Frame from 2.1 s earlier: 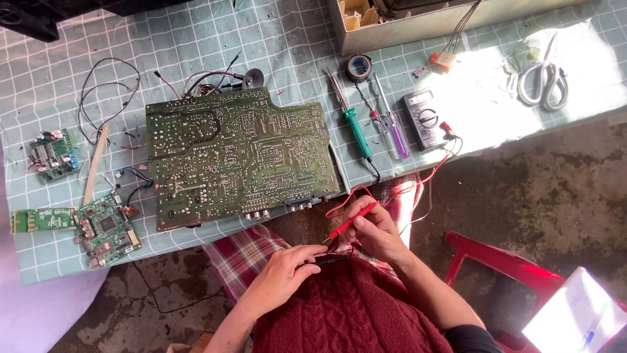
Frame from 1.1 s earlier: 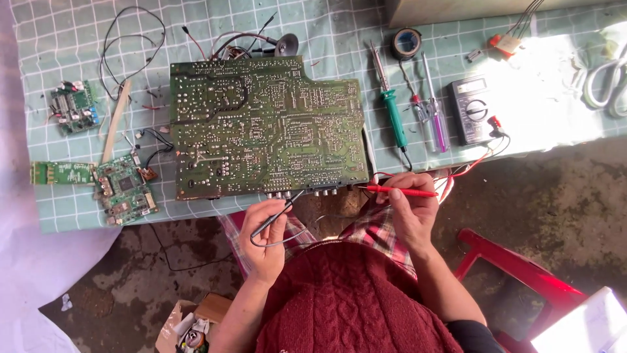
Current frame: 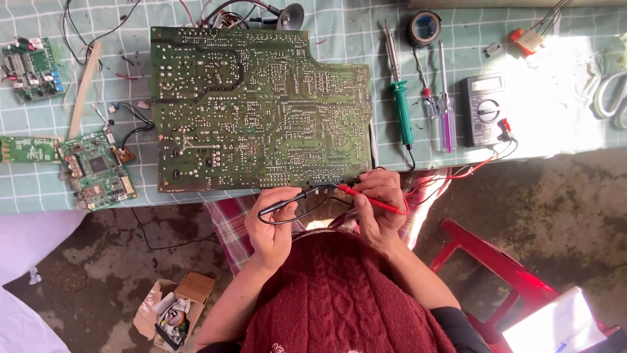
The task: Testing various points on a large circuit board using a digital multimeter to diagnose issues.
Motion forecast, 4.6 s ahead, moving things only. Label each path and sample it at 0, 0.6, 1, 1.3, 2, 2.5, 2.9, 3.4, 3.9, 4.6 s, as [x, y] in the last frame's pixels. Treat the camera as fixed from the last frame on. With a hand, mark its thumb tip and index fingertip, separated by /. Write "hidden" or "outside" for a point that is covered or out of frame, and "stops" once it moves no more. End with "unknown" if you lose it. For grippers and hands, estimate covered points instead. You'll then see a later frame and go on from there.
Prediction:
red multimeter probe: [368, 199] [353, 197] [353, 197] [353, 197] [360, 197] [360, 201] [356, 200] [354, 198] [357, 197] [383, 192]
right hand: [357, 195]/[364, 195] [344, 196]/[351, 193] [342, 195]/[349, 192] [344, 193]/[348, 192] [351, 193]/[353, 193] [351, 197]/[352, 197] [345, 197]/[349, 196] [344, 195]/[347, 196] [342, 191]/[347, 193] [378, 187]/[379, 189]

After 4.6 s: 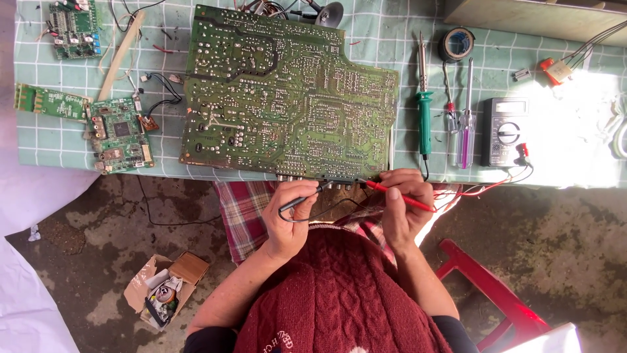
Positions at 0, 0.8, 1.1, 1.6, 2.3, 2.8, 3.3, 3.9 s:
red multimeter probe: [398, 195] [385, 201] [385, 201] [391, 206] [388, 205] [382, 207] stops
black multimeter probe: [298, 201] [323, 199] [325, 199] [332, 198] [333, 197] [336, 197] [330, 197] [329, 200]
left hand: [314, 194]/[315, 191] [339, 195]/[339, 190] [339, 194]/[339, 189] [342, 195]/[343, 188] [347, 192]/[348, 189] stops
right hand: [393, 189]/[394, 192] [376, 195]/[380, 196] [376, 194]/[380, 197] [384, 196]/[385, 200] [378, 198]/[379, 197] [373, 201]/[375, 197] stops

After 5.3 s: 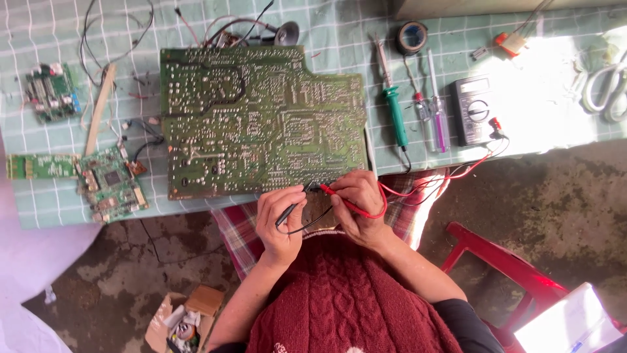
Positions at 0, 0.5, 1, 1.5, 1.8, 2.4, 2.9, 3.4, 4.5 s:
red multimeter probe: [347, 202] [352, 204] [352, 208] [349, 202] [346, 200] [347, 191] [348, 185] [343, 178] [345, 172]
black multimeter probe: [290, 209] [294, 208] [295, 211] [302, 204] [295, 204] [288, 207] [285, 206] stops
right hand: [332, 198]/[336, 196] [341, 196]/[346, 200] [341, 201]/[345, 203] [338, 199]/[342, 199] [334, 196]/[339, 194] [333, 187]/[338, 186] [335, 181]/[338, 182] [328, 172]/[333, 175] [329, 167]/[334, 172]

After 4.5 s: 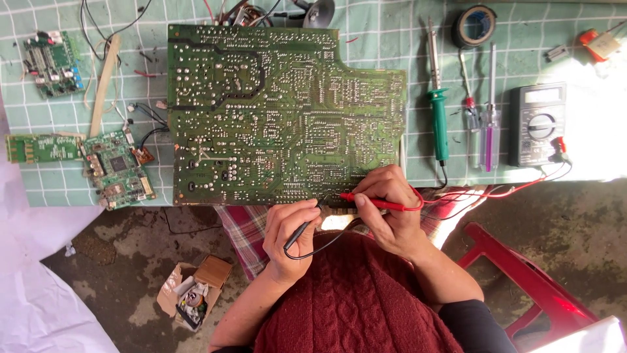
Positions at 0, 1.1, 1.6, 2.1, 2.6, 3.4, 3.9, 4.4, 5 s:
red multimeter probe: [375, 202] [380, 221] [413, 233] [396, 231] [387, 230] [383, 223] stops
black multimeter probe: [300, 229] [303, 222] [315, 232] [315, 233] [314, 230] stops
left hand: [320, 216]/[320, 211] [318, 218]/[323, 209] [334, 227]/[336, 219] [333, 225]/[335, 221] [333, 223]/[334, 219] [329, 218]/[330, 215] stops
right hand: [356, 194]/[362, 198] [362, 211]/[369, 217] [407, 230]/[397, 226] [384, 223]/[383, 221] [373, 220]/[375, 220] [369, 213]/[373, 216] stops

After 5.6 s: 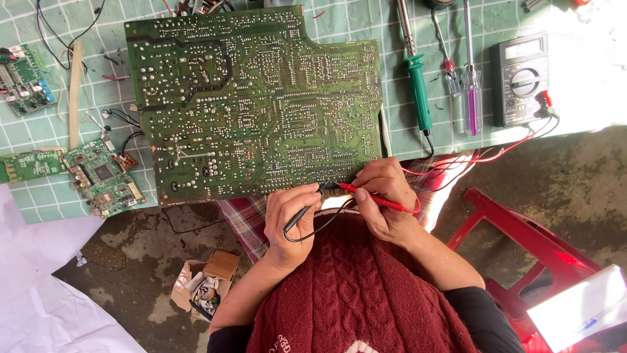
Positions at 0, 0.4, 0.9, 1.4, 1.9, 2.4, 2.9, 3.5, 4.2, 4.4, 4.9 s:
red multimeter probe: [373, 198] [386, 196] [371, 202] [380, 199] [337, 218] [333, 219] [331, 217] [328, 216] [325, 219] stops
black multimeter probe: [301, 212] [303, 208] [297, 217] [272, 243] [255, 243] [258, 236] [258, 235] [253, 232] [256, 229] [262, 230] [260, 225]
left hand: [319, 200]/[321, 197] [321, 199]/[323, 195] [316, 205]/[319, 201] [288, 233]/[286, 229] [270, 230]/[270, 225] [272, 226]/[272, 218] [272, 224]/[273, 218] [264, 220]/[270, 215] [271, 216]/[270, 213] [277, 217]/[275, 213] [275, 213]/[270, 212]
right hand: [358, 190]/[362, 192] [373, 187]/[373, 191] [355, 194]/[359, 194] [362, 188]/[365, 191] [318, 213]/[324, 212] [318, 220]/[323, 212] [313, 214]/[317, 210] [312, 213]/[314, 209] [311, 214]/[313, 212] [309, 217]/[311, 214] [308, 219]/[312, 216]

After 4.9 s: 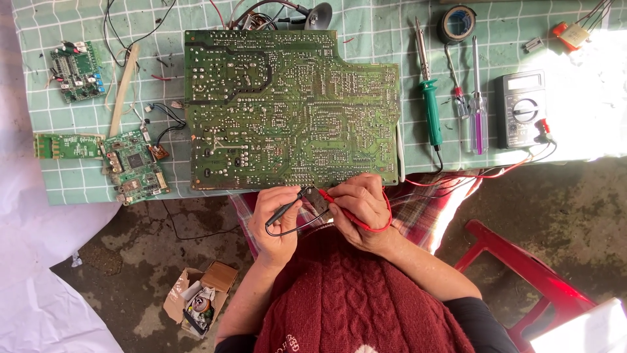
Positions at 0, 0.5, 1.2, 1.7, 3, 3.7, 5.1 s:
black multimeter probe: [284, 209] [283, 210] [284, 214] [292, 214] [281, 215] [276, 220] [272, 217]
left hand: [299, 199]/[295, 198] [300, 198]/[297, 197] [301, 202]/[302, 199] [309, 201]/[303, 200] [299, 206]/[300, 203] [291, 208]/[291, 203] [287, 203]/[290, 202]

